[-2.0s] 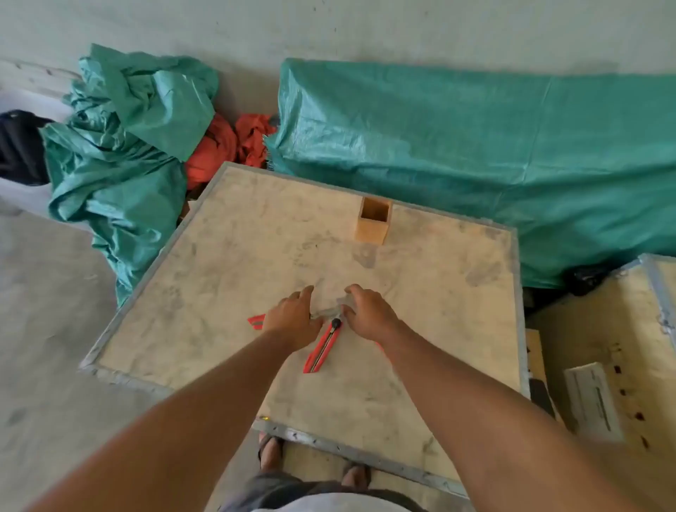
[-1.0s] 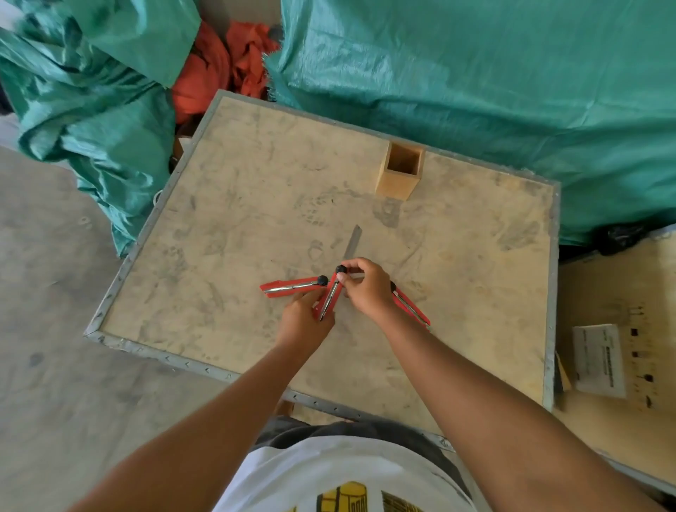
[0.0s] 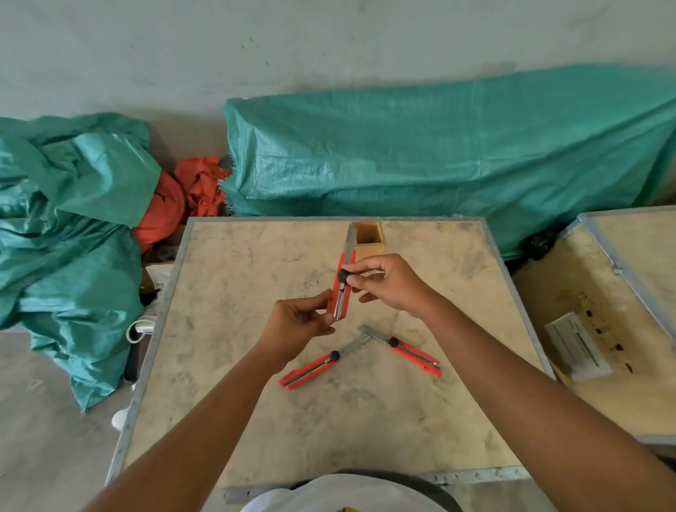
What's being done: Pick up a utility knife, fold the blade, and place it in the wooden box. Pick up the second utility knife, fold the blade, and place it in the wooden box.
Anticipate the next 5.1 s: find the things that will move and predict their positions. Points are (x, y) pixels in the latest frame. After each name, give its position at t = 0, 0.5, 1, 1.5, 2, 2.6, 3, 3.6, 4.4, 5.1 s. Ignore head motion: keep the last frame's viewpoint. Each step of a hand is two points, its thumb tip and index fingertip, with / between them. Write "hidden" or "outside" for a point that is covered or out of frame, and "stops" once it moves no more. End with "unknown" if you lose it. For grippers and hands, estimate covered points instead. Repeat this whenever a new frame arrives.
red utility knife: (342, 283) (362, 267) (402, 264) (410, 248) (391, 224) (374, 220) (371, 231) (373, 225) stops
red utility knife: (314, 368) (314, 368) (314, 368) (314, 368) (314, 368) (314, 368) (314, 368) (314, 368) (308, 380) (359, 288)
left hand: (333, 318)/(333, 294) (353, 307)/(355, 286) (403, 309)/(402, 282) (419, 296)/(414, 266) (390, 256)/(394, 230) (371, 244)/(359, 225) (371, 243)/(361, 222) (322, 337)/(309, 321) (296, 405)/(294, 385) (342, 333)/(346, 305)
right hand: (351, 280)/(343, 268) (366, 294)/(356, 278) (407, 293)/(405, 283) (417, 275)/(423, 267) (401, 225)/(396, 213) (380, 221)/(376, 213) (385, 233)/(379, 221) (342, 338)/(337, 326) (325, 363)/(329, 355) (368, 265)/(364, 254)

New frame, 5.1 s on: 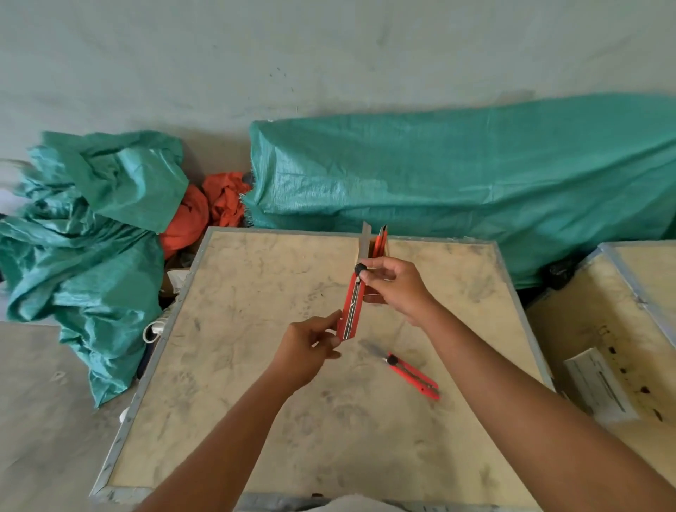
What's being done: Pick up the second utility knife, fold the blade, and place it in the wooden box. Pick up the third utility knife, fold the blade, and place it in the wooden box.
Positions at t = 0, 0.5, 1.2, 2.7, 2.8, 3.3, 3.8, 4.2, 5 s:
red utility knife: (354, 300) (404, 243) (391, 229) (372, 238) stops
red utility knife: (412, 376) (412, 376) (412, 376) (412, 376) (412, 376) (412, 376) (412, 376) (413, 384) (406, 351)
left hand: (333, 342)/(340, 315) (394, 286)/(410, 263) (378, 279)/(388, 248) (369, 264)/(362, 252) (368, 264)/(363, 253) (373, 263)/(356, 247) (393, 355)/(372, 338) (412, 396)/(395, 379) (411, 384)/(398, 359)
right hand: (364, 278)/(361, 267) (413, 267)/(403, 255) (386, 259)/(394, 247) (378, 244)/(371, 236) (378, 244)/(370, 237) (393, 253)/(386, 243) (409, 342)/(397, 333) (407, 368)/(394, 361) (410, 325)/(409, 321)

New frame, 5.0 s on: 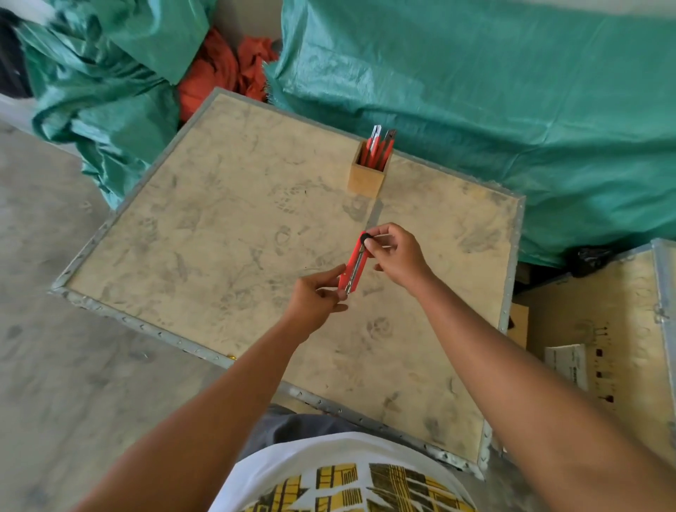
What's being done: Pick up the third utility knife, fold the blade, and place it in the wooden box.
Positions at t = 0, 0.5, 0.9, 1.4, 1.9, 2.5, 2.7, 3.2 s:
red utility knife: (355, 265) (327, 213) (297, 186) (310, 177) (372, 159) (397, 116) (392, 132) (382, 150)
left hand: (344, 296)/(343, 270) (306, 251)/(312, 228) (273, 225)/(281, 201) (279, 216)/(291, 190) (340, 199)/(353, 171) (374, 147)/(381, 124) (370, 157)/(366, 123) (370, 165)/(370, 142)
right hand: (369, 242)/(370, 238) (320, 234)/(317, 218) (283, 209)/(287, 197) (287, 195)/(304, 194) (372, 172)/(376, 153) (397, 129)/(396, 113) (393, 146)/(390, 133) (384, 162)/(387, 147)

